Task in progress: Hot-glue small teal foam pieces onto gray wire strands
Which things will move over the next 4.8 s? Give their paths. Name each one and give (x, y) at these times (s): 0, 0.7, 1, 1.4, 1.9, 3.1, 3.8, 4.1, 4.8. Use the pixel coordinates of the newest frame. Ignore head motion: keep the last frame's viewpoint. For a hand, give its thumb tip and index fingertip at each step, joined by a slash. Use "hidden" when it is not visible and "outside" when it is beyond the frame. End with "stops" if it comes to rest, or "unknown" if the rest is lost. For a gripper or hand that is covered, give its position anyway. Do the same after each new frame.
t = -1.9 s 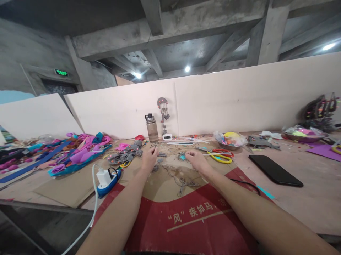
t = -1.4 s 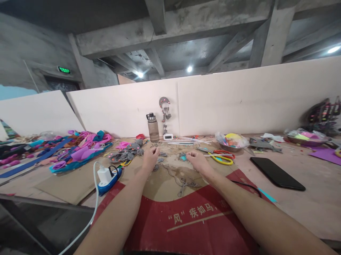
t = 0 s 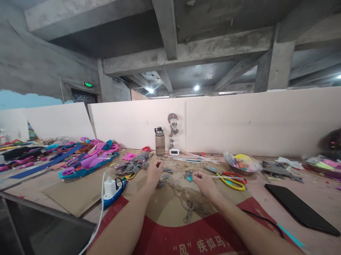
small teal foam piece on gray strand: (190, 178) (190, 177) (191, 176) (190, 176) (188, 177) (185, 177) (182, 173) (170, 164) (171, 164)
blue hot glue gun: hidden hidden hidden hidden hidden (200, 177) (200, 177) (200, 177) (198, 163)
left hand: (163, 163)/(164, 166) (163, 165)/(163, 167) (163, 165)/(162, 167) (172, 165)/(173, 169) (185, 175)/(187, 173) (184, 177)/(184, 177) (180, 173)/(180, 173) (170, 164)/(169, 164) (172, 162)/(170, 163)
right hand: (193, 178)/(193, 179) (194, 176)/(195, 179) (195, 175)/(196, 177) (195, 175)/(194, 176) (191, 176)/(191, 178) (186, 177)/(187, 177) (187, 178)/(184, 184) (195, 171)/(193, 178) (199, 173)/(200, 169)

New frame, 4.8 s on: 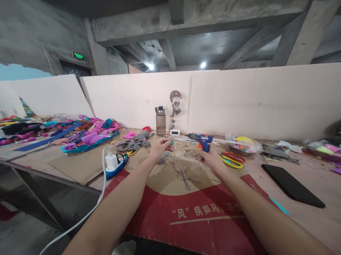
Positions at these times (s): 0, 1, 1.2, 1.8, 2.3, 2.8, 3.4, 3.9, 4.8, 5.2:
small teal foam piece on gray strand: (172, 143) (173, 144) (174, 144) (174, 144) (174, 145) (171, 144) (184, 148) (190, 152) (189, 159) (186, 155)
blue hot glue gun: (202, 141) (191, 145) (191, 145) (191, 145) (191, 146) (199, 143) (200, 151) hidden hidden hidden
left hand: (173, 141)/(171, 142) (174, 143)/(172, 145) (175, 143)/(173, 144) (174, 143)/(173, 144) (174, 144)/(173, 144) (172, 142)/(170, 143) (185, 149)/(181, 148) (190, 153)/(188, 154) (189, 157)/(187, 161) (187, 155)/(183, 157)
right hand: (200, 152)/(201, 149) (191, 154)/(191, 145) (192, 153)/(191, 145) (192, 154)/(190, 146) (191, 154)/(191, 146) (195, 152)/(196, 148) (188, 151)/(193, 148) (192, 151)/(191, 152) (191, 156)/(190, 158) (190, 155)/(188, 157)

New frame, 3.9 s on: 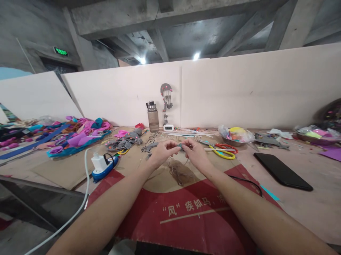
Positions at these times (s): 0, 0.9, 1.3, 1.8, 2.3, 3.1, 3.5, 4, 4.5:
small teal foam piece on gray strand: (181, 147) (180, 154) (177, 151) (177, 150) stops
left hand: (180, 148)/(179, 149) (180, 152)/(178, 157) (178, 150)/(175, 152) (179, 152)/(176, 152) (178, 148)/(173, 149) (182, 150)/(177, 150) (181, 151)/(178, 150) stops
right hand: (183, 146)/(182, 147) (182, 151)/(181, 153) (181, 150)/(180, 152) (182, 149)/(181, 152) (183, 147)/(183, 150) (182, 147)/(183, 152) stops

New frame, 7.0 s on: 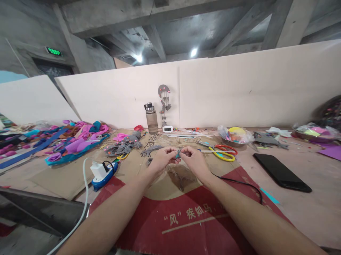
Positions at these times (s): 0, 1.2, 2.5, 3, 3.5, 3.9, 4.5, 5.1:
small teal foam piece on gray strand: (178, 154) (155, 140) (163, 146) (162, 147) (163, 144) stops
blue hot glue gun: (198, 152) (198, 152) (194, 138) (184, 142) (181, 145) (180, 146) stops
left hand: (180, 153)/(178, 154) (154, 137)/(153, 140) (164, 143)/(163, 147) (163, 143)/(162, 146) (162, 141)/(162, 144) stops
right hand: (181, 153)/(181, 155) (176, 169)/(175, 175) (192, 145)/(191, 146) (185, 150)/(185, 155) (182, 154)/(181, 153) stops

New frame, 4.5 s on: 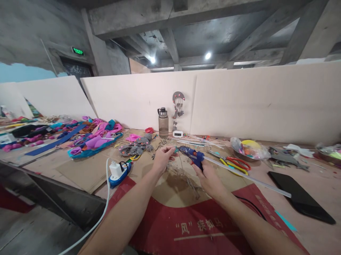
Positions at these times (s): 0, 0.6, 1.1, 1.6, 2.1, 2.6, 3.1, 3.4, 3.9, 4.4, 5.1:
blue hot glue gun: (194, 157) (194, 157) (194, 157) (195, 156) (194, 157) (194, 157) (194, 157) (194, 157) (198, 153) (202, 161) (204, 167)
right hand: (194, 164)/(192, 163) (194, 164)/(191, 162) (194, 164)/(192, 162) (194, 165)/(192, 162) (194, 165)/(192, 161) (194, 165)/(191, 160) (194, 165)/(191, 159) (194, 165)/(191, 159) (197, 161)/(196, 165) (204, 161)/(208, 163) (184, 153)/(183, 154)

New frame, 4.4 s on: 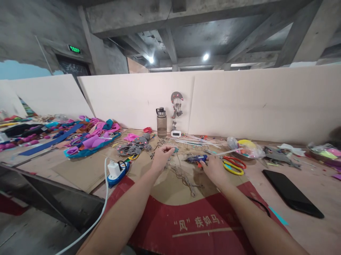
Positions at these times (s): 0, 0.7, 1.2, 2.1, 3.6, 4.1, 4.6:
small teal foam piece on gray strand: (176, 150) (177, 150) (178, 151) (179, 153) (193, 149) (192, 148) (189, 151)
left hand: (175, 149)/(175, 149) (177, 149)/(177, 149) (178, 150)/(178, 152) (179, 152)/(179, 153) (169, 150)/(168, 154) (173, 152)/(172, 154) (169, 147)/(166, 154)
right hand: (201, 160)/(206, 162) (181, 152)/(181, 153) (182, 151)/(181, 154) (182, 152)/(181, 152) (195, 148)/(198, 152) (196, 147)/(197, 152) (192, 150)/(192, 154)

